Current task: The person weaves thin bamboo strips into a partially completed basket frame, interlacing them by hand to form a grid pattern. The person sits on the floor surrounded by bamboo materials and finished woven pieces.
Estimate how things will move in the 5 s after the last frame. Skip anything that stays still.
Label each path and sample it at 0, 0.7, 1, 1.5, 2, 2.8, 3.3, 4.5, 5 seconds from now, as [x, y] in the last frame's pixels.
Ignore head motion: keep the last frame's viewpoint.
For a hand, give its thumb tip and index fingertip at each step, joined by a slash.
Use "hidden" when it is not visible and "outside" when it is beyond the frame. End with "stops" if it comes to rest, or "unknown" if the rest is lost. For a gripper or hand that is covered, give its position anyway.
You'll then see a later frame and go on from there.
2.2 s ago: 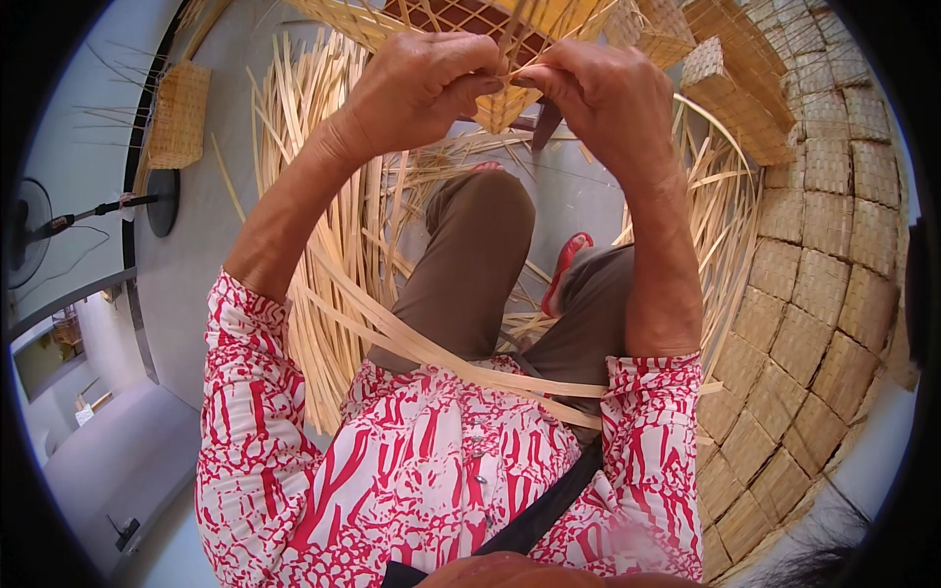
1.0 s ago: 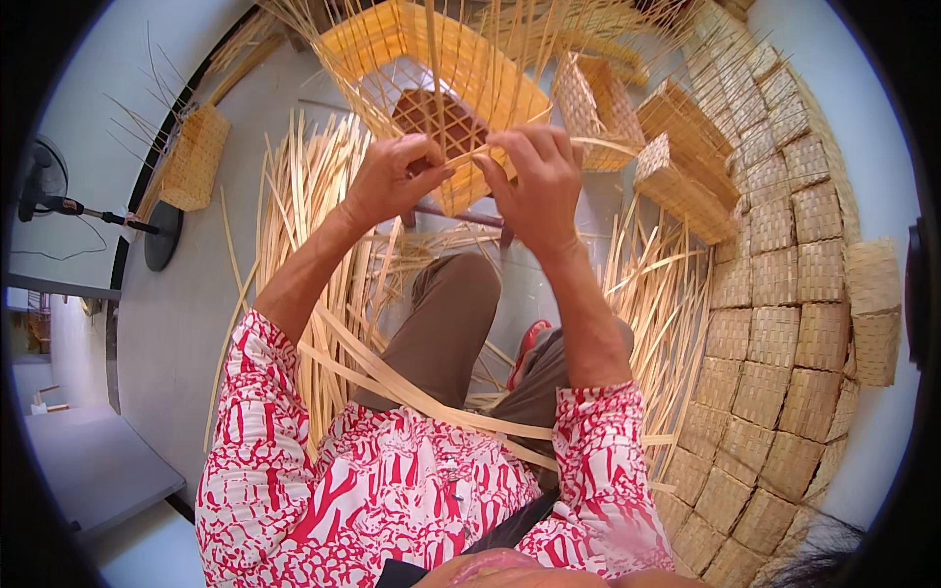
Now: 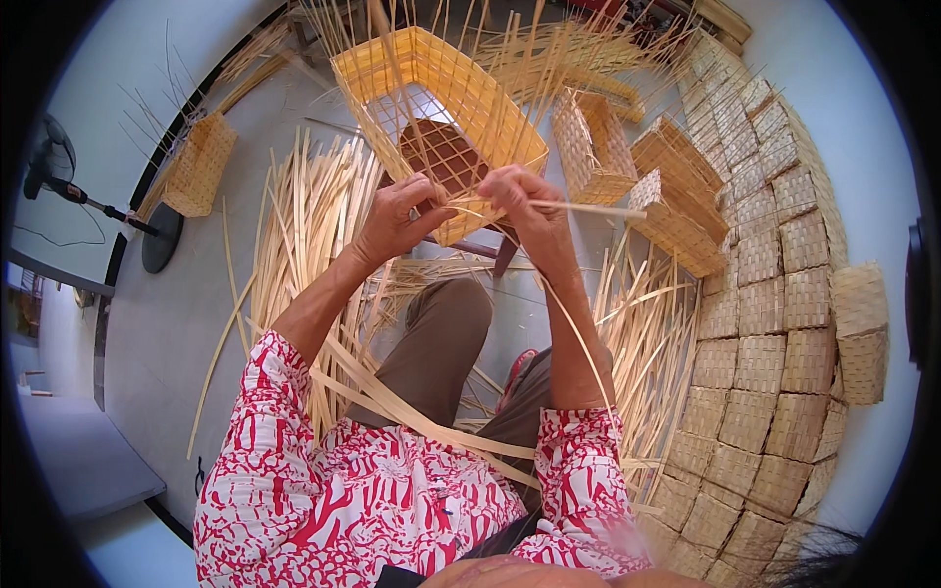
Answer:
partly woven yellow bamboo basket: [438, 126] [438, 123] [445, 127] [444, 137] [418, 159] [436, 157] [446, 177] [466, 186] [487, 154]
long thin bamboo weaving strip: [547, 287] [602, 238] [602, 171] [602, 149] [607, 154] [570, 164] [567, 182] hidden [558, 156]
left hand: [448, 209]/[442, 203] [444, 203]/[437, 201] [440, 200]/[435, 199] [440, 210]/[427, 207] [364, 210]/[358, 208] [358, 154]/[351, 128] [358, 156]/[346, 136] [432, 221]/[435, 222] [438, 224]/[434, 212]
right hand: [492, 191]/[484, 188] [544, 155]/[530, 131] [597, 158]/[572, 160] [561, 180]/[554, 162] [515, 171]/[514, 167] [495, 218]/[493, 211] [500, 207]/[498, 198] [449, 219]/[471, 204] [450, 208]/[475, 201]

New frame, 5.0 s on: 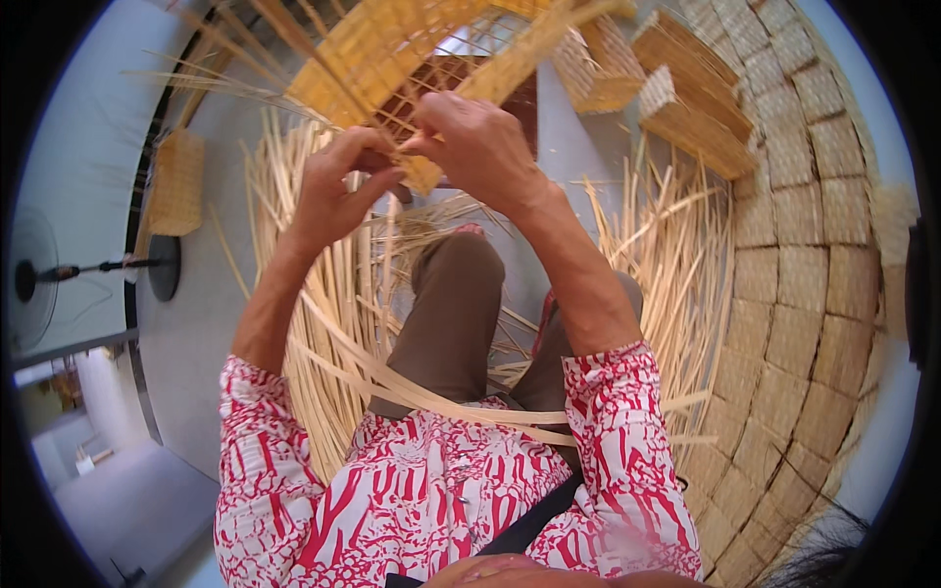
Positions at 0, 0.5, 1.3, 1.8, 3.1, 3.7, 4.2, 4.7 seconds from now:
partly woven yellow bamboo basket: [434, 71] [426, 55] [403, 57] [412, 56] [423, 67] [421, 42] [415, 34] [424, 38]
long thin bamboo weaving strip: [522, 51] [551, 53] [508, 170] [569, 64] [528, 70] [598, 124] [570, 251] [551, 48]
left hand: [399, 165]/[390, 153] [392, 147]/[379, 148] [399, 151]/[388, 144] [389, 145]/[382, 146] [322, 147]/[312, 138] [445, 106]/[446, 93] [437, 94]/[436, 86] [429, 81]/[428, 72]
right hand: [408, 143]/[434, 126] [486, 89]/[475, 77] [446, 82]/[439, 79] [518, 62]/[496, 73] [520, 70]/[509, 65] [516, 75]/[499, 70] [456, 77]/[447, 72] [463, 96]/[470, 89]

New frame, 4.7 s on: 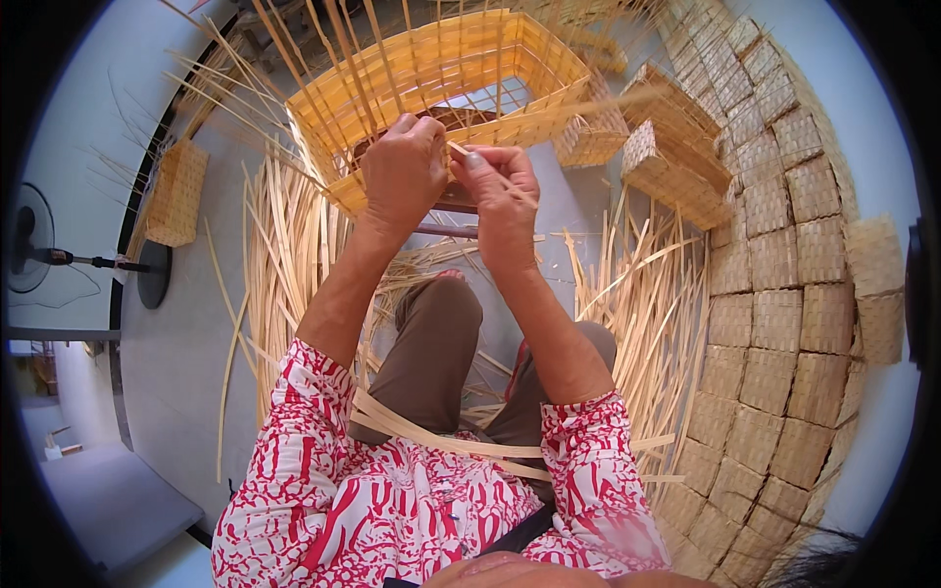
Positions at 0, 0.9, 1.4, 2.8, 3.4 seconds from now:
partly woven yellow bamboo basket: [438, 97] [406, 135] [411, 116] [416, 142] [407, 130]
long thin bamboo weaving strip: [551, 118] [556, 159] [557, 325] [612, 150] [612, 166]
left hand: [438, 138]/[438, 129] [430, 156]/[426, 150] [432, 163]/[429, 154] [424, 131]/[430, 118] [494, 172]/[507, 151]
right hand: [468, 158]/[474, 152] [552, 147]/[540, 137] [429, 177]/[427, 123] [534, 137]/[547, 114] [595, 162]/[590, 150]

